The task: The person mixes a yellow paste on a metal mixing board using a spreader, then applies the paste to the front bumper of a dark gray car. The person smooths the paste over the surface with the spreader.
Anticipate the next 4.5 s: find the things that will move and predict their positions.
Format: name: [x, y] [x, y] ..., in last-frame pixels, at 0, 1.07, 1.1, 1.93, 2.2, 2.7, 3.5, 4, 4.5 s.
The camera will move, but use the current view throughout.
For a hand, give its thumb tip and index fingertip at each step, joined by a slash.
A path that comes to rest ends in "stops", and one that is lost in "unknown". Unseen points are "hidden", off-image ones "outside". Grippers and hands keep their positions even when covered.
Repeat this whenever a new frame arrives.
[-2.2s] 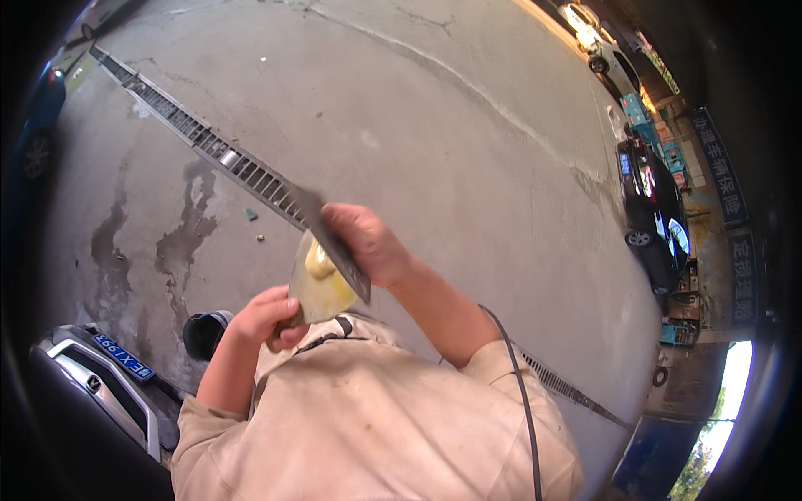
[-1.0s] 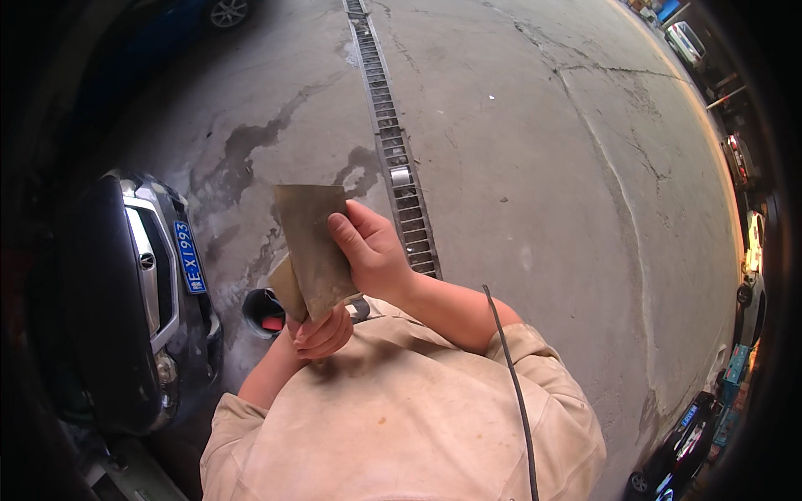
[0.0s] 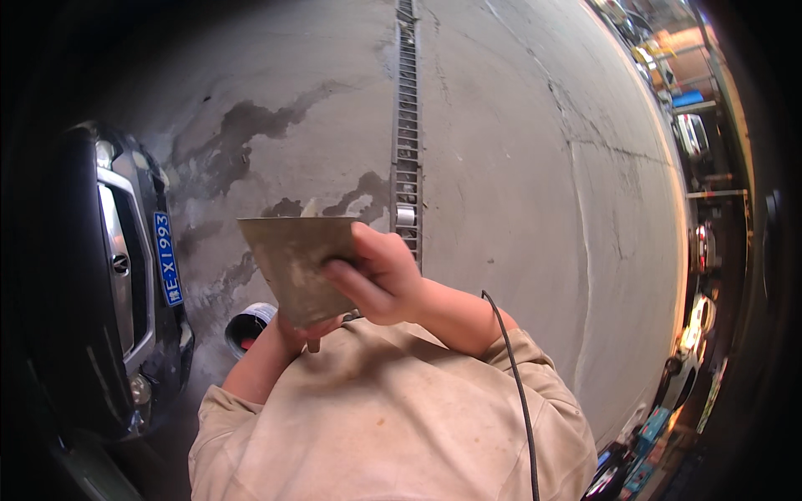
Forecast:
triangular putty knife: [311, 341] [224, 163] [203, 164] [186, 176] [174, 184] [187, 174] [165, 188] [159, 198] [184, 232]
rectangular metal spreader: [302, 266] [276, 145] [269, 152] [193, 107] [210, 116] [209, 93] [212, 150] [227, 130] [185, 209]
left hand: [303, 271]/[301, 312] [216, 180]/[241, 191] [199, 180]/[228, 190] [171, 203]/[198, 210] [164, 207]/[195, 216] [167, 198]/[206, 214] [156, 212]/[195, 213] [175, 215]/[190, 212] [193, 245]/[170, 226]
right hand: [332, 272]/[327, 261] [303, 129]/[278, 131] [302, 135]/[280, 143] [216, 121]/[184, 114] [194, 96]/[200, 111] [196, 87]/[193, 122] [234, 151]/[194, 140] [234, 131]/[234, 135] [175, 183]/[171, 197]

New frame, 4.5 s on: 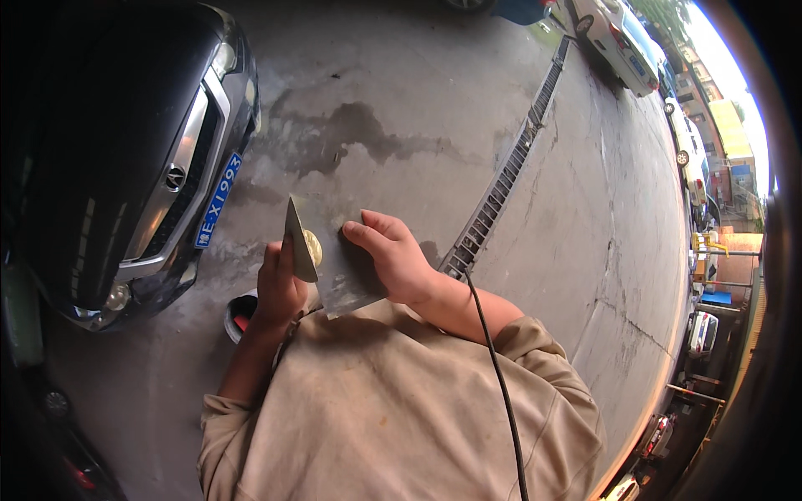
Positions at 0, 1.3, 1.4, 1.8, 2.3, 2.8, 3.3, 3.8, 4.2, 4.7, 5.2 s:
triangular putty knife: [299, 245] [334, 95] [344, 73] [352, 49] [334, 51] [370, 63] [396, 77] [388, 71] [400, 76] [379, 55] [381, 61]
rectangular metal spreader: [342, 254] [397, 88] [420, 75] [414, 36] [381, 12] [406, 9] [433, 69] [483, 22] [435, 51] [424, 51] [426, 51]
left hand: [299, 261]/[290, 231] [327, 110]/[339, 133] [350, 94]/[359, 111] [381, 74]/[381, 76] [363, 60]/[364, 69] [377, 76]/[381, 85] [389, 95]/[391, 62] [394, 93]/[397, 102] [398, 94]/[399, 103] [398, 89]/[390, 89] [396, 92]/[391, 99]
right hand: [347, 222]/[330, 227] [413, 99]/[401, 85] [425, 76]/[419, 72] [431, 57]/[421, 26] [398, 36]/[381, 2] [429, 25]/outside [437, 54]/[436, 65] [483, 36]/[482, 18] [453, 64]/[436, 45] [436, 81]/[423, 42] [443, 72]/[428, 39]

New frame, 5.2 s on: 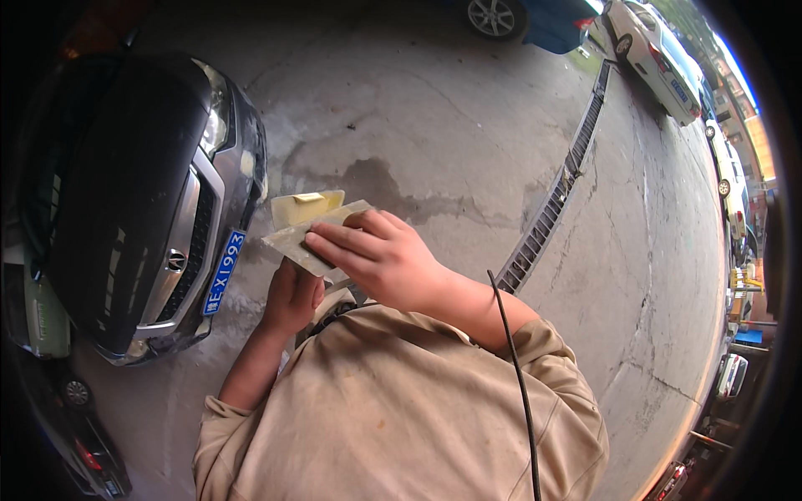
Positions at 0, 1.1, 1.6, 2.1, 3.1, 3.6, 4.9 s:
triangular putty knife: [303, 213] [292, 239] [288, 244] [285, 258] [291, 239] [301, 239] [291, 248]
rectangular metal spreader: [320, 240] [353, 188] [322, 207] [311, 230] [329, 244] [358, 176] [360, 247]
left hand: [318, 262]/[319, 264] [291, 272]/[302, 285] [297, 281]/[302, 284] [307, 274]/[306, 269] [290, 267]/[277, 231] [310, 272]/[318, 282] [279, 286]/[301, 287]
right hand: [354, 258]/[314, 227] [357, 209]/[343, 186] [358, 233]/[327, 207] [334, 267]/[299, 230] [337, 216]/[327, 229] [368, 192]/[359, 177] [367, 242]/[359, 232]

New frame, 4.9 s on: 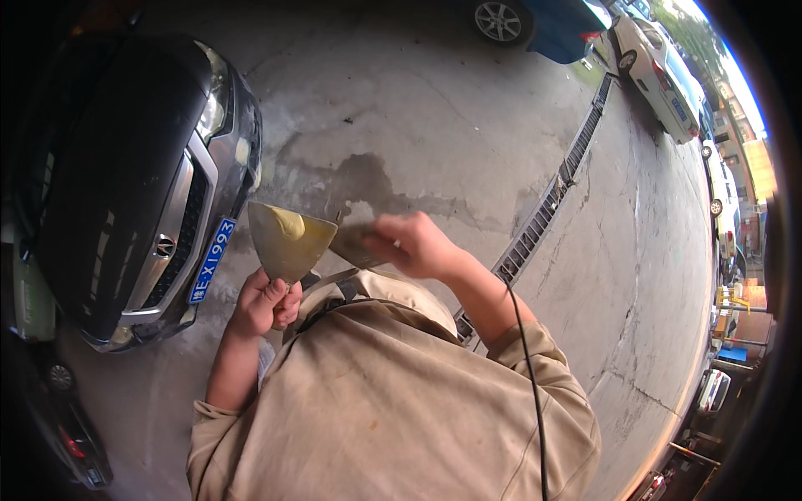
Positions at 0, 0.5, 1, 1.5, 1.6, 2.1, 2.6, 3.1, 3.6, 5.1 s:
triangular putty knife: [288, 242] [298, 235] [312, 246] [309, 235] [306, 238] [315, 250] [289, 216] [290, 206] [279, 242] [304, 242]
rectangular metal spreader: [358, 244] [352, 272] [342, 221] [343, 241] [349, 240] [326, 220] [342, 190] [313, 232] [313, 219] [336, 254]
left hand: [275, 280]/[295, 281] [269, 276]/[313, 282] [289, 277]/[306, 281] [303, 265]/[299, 225] [301, 262]/[295, 224] [303, 274]/[314, 280] [292, 251]/[298, 265] [303, 261]/[306, 257] [299, 257]/[304, 262] [294, 272]/[290, 235]
right hand: [367, 240]/[358, 229] [325, 228]/[317, 254] [363, 250]/[348, 223] [352, 218]/[334, 221] [359, 215]/[340, 218] [365, 234]/[332, 212] [378, 218]/[359, 188] [337, 263]/[302, 230] [336, 253]/[305, 216] [335, 228]/[320, 235]

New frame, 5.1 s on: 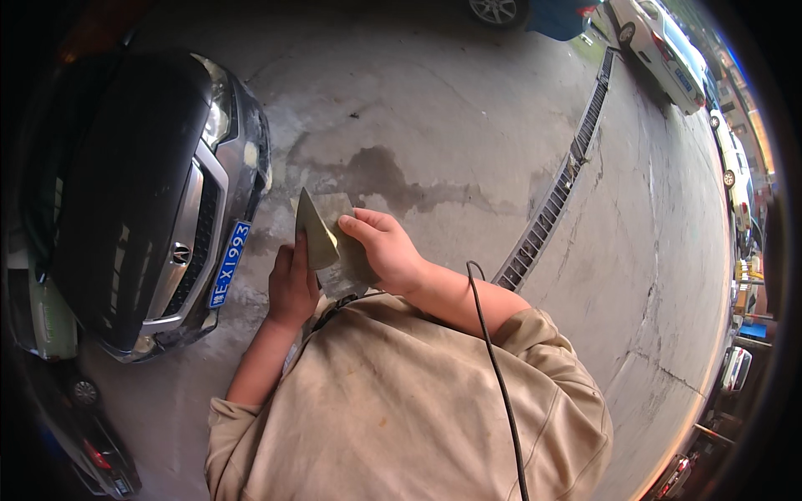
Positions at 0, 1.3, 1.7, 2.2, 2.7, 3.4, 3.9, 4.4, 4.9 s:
triangular putty knife: [313, 234] [319, 251] [301, 252] [299, 263] [260, 217] [172, 151] [167, 147] [184, 145] [187, 173]
rectangular metal spreader: [345, 242] [346, 188] [328, 228] [313, 212] [252, 182] [236, 115] [155, 146] [162, 148] [157, 138]
left hand: [306, 265]/[298, 228] [299, 292]/[314, 284] [292, 290]/[305, 283] [275, 302]/[304, 295] [246, 255]/[264, 245] [177, 177]/[187, 177] [175, 176]/[184, 177] [192, 184]/[200, 172] [181, 198]/[187, 201]
right hand: [342, 216]/[327, 225] [362, 209]/[343, 184] [368, 248]/[337, 232] [332, 198]/[345, 209] [288, 195]/[261, 177] [240, 118]/[238, 114] [168, 162]/[146, 143] [175, 160]/[154, 142] [179, 137]/[150, 128]

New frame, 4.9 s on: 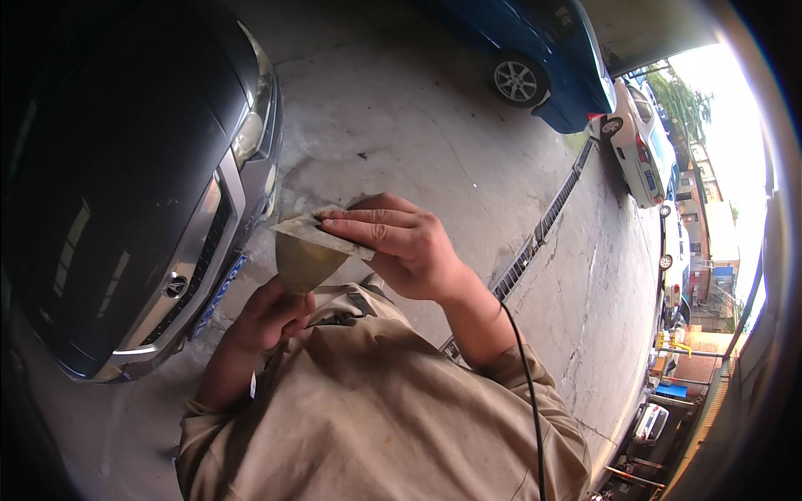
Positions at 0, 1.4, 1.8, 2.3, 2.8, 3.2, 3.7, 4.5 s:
triangular putty knife: [305, 263] [318, 270] [335, 277] [344, 299] [343, 270] [322, 240] [332, 258] [324, 258]
rectangular metal spreader: [323, 234] [345, 252] [374, 240] [383, 230] [412, 208] [390, 252] [404, 233] [376, 264]
left hand: [300, 301]/[305, 303] [303, 306]/[313, 302] [312, 312]/[322, 313] [306, 323]/[329, 324] [310, 300]/[322, 303] [300, 282]/[315, 279] [308, 290]/[323, 293] [301, 274]/[322, 244]
right hand: [359, 248]/[327, 220] [377, 275]/[351, 248] [386, 262]/[376, 227] [396, 213]/[376, 230] [406, 237]/[403, 218] [400, 268]/[394, 249] [410, 254]/[409, 252] [394, 249]/[374, 245]

